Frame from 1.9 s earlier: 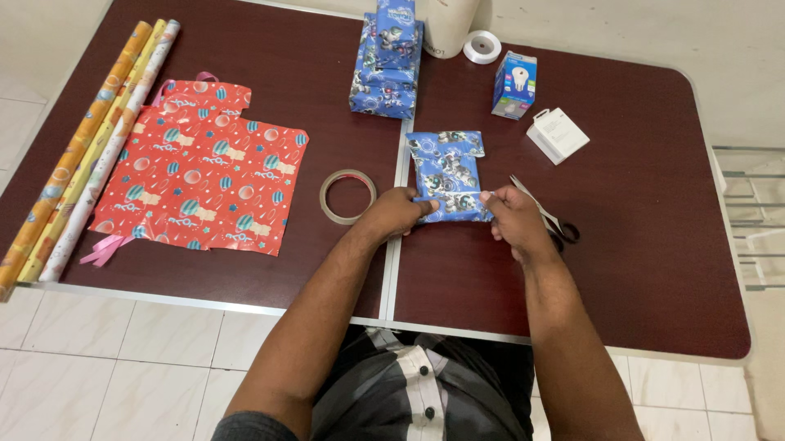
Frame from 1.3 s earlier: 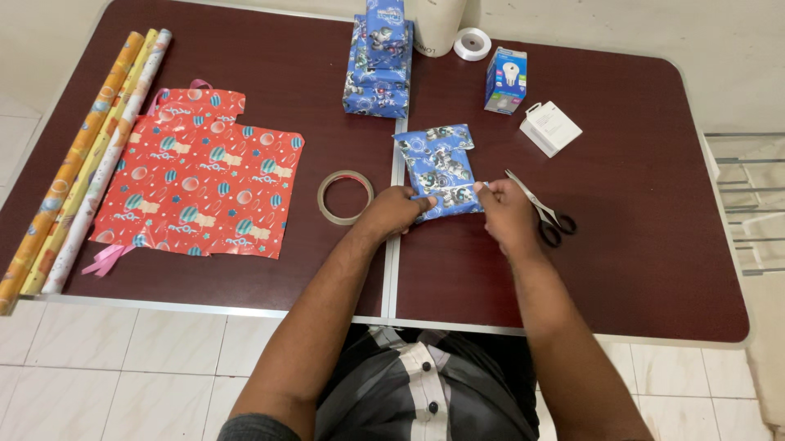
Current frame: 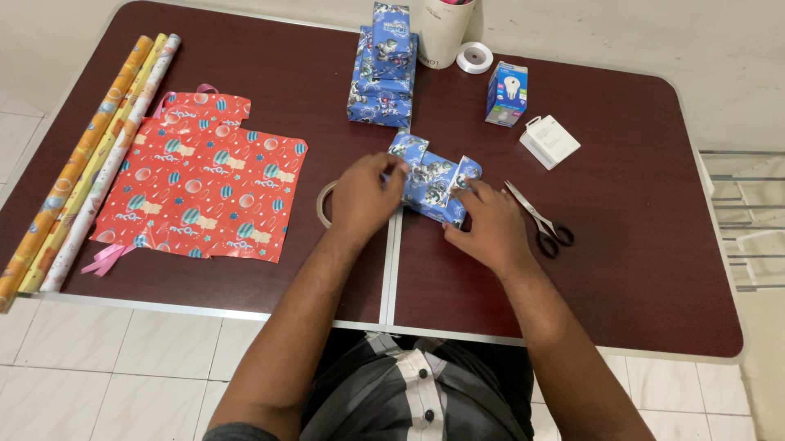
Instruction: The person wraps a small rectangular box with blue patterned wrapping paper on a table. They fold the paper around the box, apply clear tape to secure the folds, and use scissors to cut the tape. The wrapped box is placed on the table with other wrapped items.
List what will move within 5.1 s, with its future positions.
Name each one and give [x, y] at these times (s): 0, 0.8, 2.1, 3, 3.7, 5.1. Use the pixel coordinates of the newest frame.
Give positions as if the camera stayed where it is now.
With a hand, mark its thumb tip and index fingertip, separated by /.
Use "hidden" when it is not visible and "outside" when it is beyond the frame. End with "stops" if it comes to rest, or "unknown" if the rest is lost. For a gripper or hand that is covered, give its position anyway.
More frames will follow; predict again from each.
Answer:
small box partly wrapped in blue patterned paper: [433, 183] [443, 205] [449, 210] [440, 212] [431, 220] [431, 231]
roll of clear tape: [339, 203] [339, 203] [339, 203] [339, 203] [387, 187] [468, 175]
left hand: [404, 168]/[399, 167] [433, 213]/[423, 215] [451, 206]/[457, 172] [317, 170]/[303, 151] [367, 171]/[362, 159] [459, 174]/[454, 175]
right hand: [447, 228]/[455, 191] [457, 192]/[466, 174] [464, 197]/[474, 168] [468, 198]/[472, 179] [457, 210]/[461, 184] [500, 195]/[481, 180]

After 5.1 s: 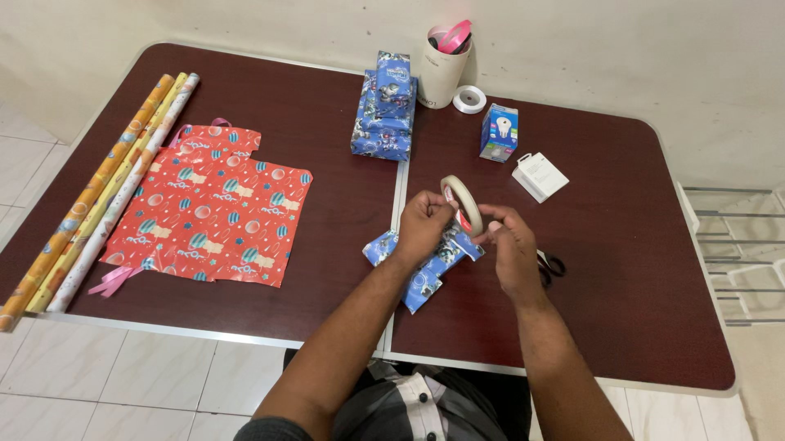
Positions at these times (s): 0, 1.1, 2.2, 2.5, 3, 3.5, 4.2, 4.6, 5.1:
left hand: [454, 205]/[449, 206] [454, 204]/[455, 198] [442, 197]/[456, 203] [437, 192]/[457, 200] [456, 204]/[456, 187] [452, 197]/[453, 194] [462, 210]/[457, 190] [458, 205]/[460, 194] [457, 204]/[453, 187]
right hand: [493, 225]/[475, 211] [476, 237]/[464, 225] [471, 241]/[458, 232] [468, 239]/[459, 228] [479, 229]/[469, 228] [476, 230]/[466, 220] [477, 231]/[468, 220] [473, 231]/[467, 227] [480, 229]/[469, 221]

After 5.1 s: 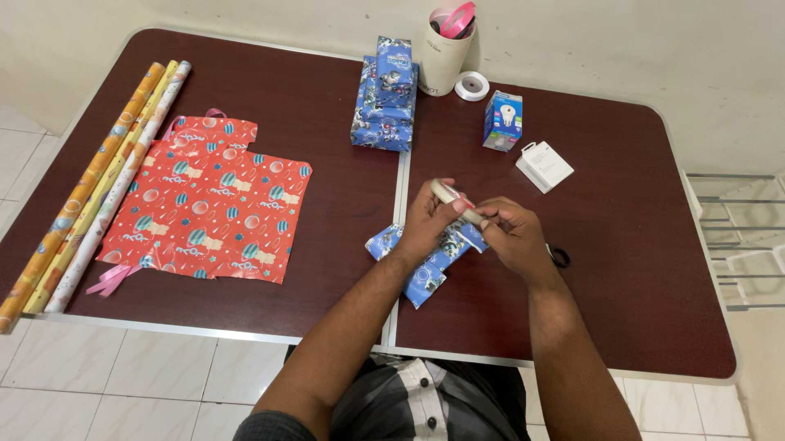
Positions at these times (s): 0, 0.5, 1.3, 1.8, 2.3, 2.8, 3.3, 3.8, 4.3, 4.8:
roll of clear tape: [459, 202] [457, 203] [455, 201] [459, 202] [456, 203] [457, 205] [456, 203] [474, 199] stops
left hand: [460, 201]/[455, 182] [458, 200]/[458, 183] [449, 194]/[452, 178] [465, 209]/[450, 176] [447, 192]/[453, 182] [451, 197]/[456, 183] [425, 182]/[455, 179] [453, 190]/[460, 176] [455, 192]/[465, 186] [471, 212]/[464, 180]
right hand: [484, 226]/[473, 218] [481, 225]/[472, 220] [481, 224]/[469, 216] [480, 223]/[474, 220] [483, 227]/[470, 218] [478, 226]/[471, 223] [476, 226]/[469, 216] [498, 209]/[494, 177] [491, 225]/[490, 223] [499, 220]/[488, 219]

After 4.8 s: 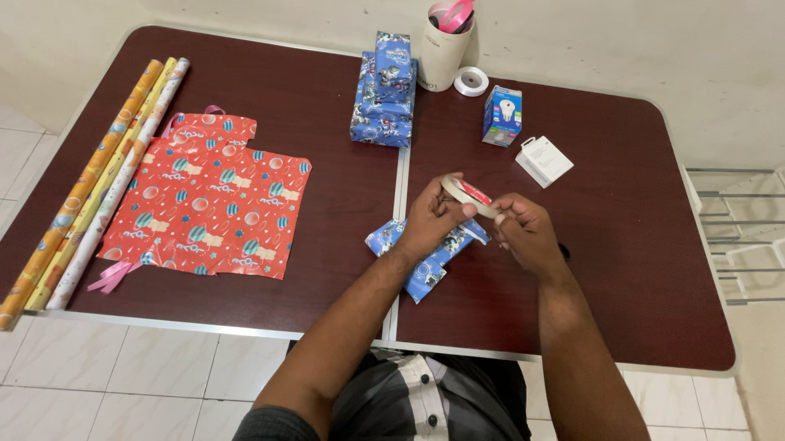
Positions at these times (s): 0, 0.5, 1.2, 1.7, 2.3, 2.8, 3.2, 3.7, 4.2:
roll of clear tape: [472, 198] [472, 198] [471, 213] [463, 221] [455, 219] [442, 219] stops
left hand: [471, 208]/[463, 176] [485, 225]/[457, 157] [484, 259]/[450, 174] [461, 239]/[443, 181] [457, 233]/[437, 188] [461, 228]/[435, 190] [428, 204]/[425, 185] stops
right hand: [498, 216]/[488, 215] [496, 222]/[484, 213] [500, 234]/[487, 229] [498, 250]/[487, 244] [486, 245]/[473, 234] [478, 245]/[468, 236] [481, 243]/[469, 232] [481, 244]/[462, 236] [479, 244]/[463, 237]

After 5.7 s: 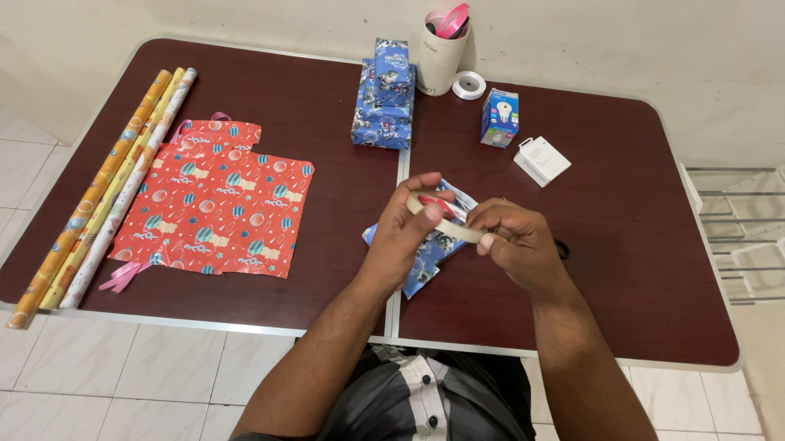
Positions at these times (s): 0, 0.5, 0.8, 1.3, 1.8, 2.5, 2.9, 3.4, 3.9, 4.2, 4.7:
roll of clear tape: [445, 217] [448, 222] [444, 215] [442, 217] [445, 217] [451, 218] [447, 224] [456, 230] [457, 237] [456, 234] [458, 241]
left hand: [434, 207]/[438, 178] [412, 194]/[440, 188] [456, 216]/[425, 167] [440, 211]/[435, 184] [459, 223]/[440, 183] [455, 219]/[438, 183] [453, 252]/[446, 236] [437, 260]/[436, 247] [426, 254]/[437, 257] [450, 265]/[451, 250] [433, 265]/[442, 262]
right hand: [483, 243]/[475, 239] [485, 245]/[471, 239] [478, 242]/[466, 236] [484, 242]/[469, 231] [481, 245]/[470, 239] [484, 243]/[473, 237] [473, 259]/[460, 243] [489, 253]/[473, 246] [496, 255]/[481, 248] [484, 262]/[470, 250] [499, 257]/[482, 249]

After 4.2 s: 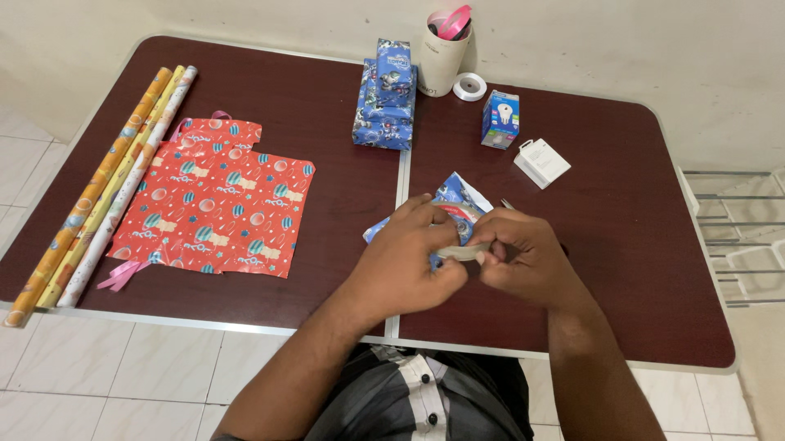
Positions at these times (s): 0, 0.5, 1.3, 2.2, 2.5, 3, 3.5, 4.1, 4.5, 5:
roll of clear tape: [459, 233] [461, 240] [460, 239] [459, 235] [458, 234] [455, 201] [444, 217] [444, 229] stops
left hand: [454, 264]/[455, 249] [437, 263]/[446, 261] [440, 264]/[447, 265] [435, 266]/[443, 262] [434, 264]/[444, 258] [461, 247]/[470, 227] [455, 232]/[425, 167] [466, 239]/[448, 195] stops
right hand: [487, 261]/[472, 249] [502, 256]/[485, 248] [497, 253]/[485, 247] [491, 257]/[483, 253] [490, 258]/[481, 254] [486, 221]/[475, 206] [470, 245]/[460, 239] [477, 255]/[462, 251] [475, 254]/[459, 250] [480, 248]/[460, 251]

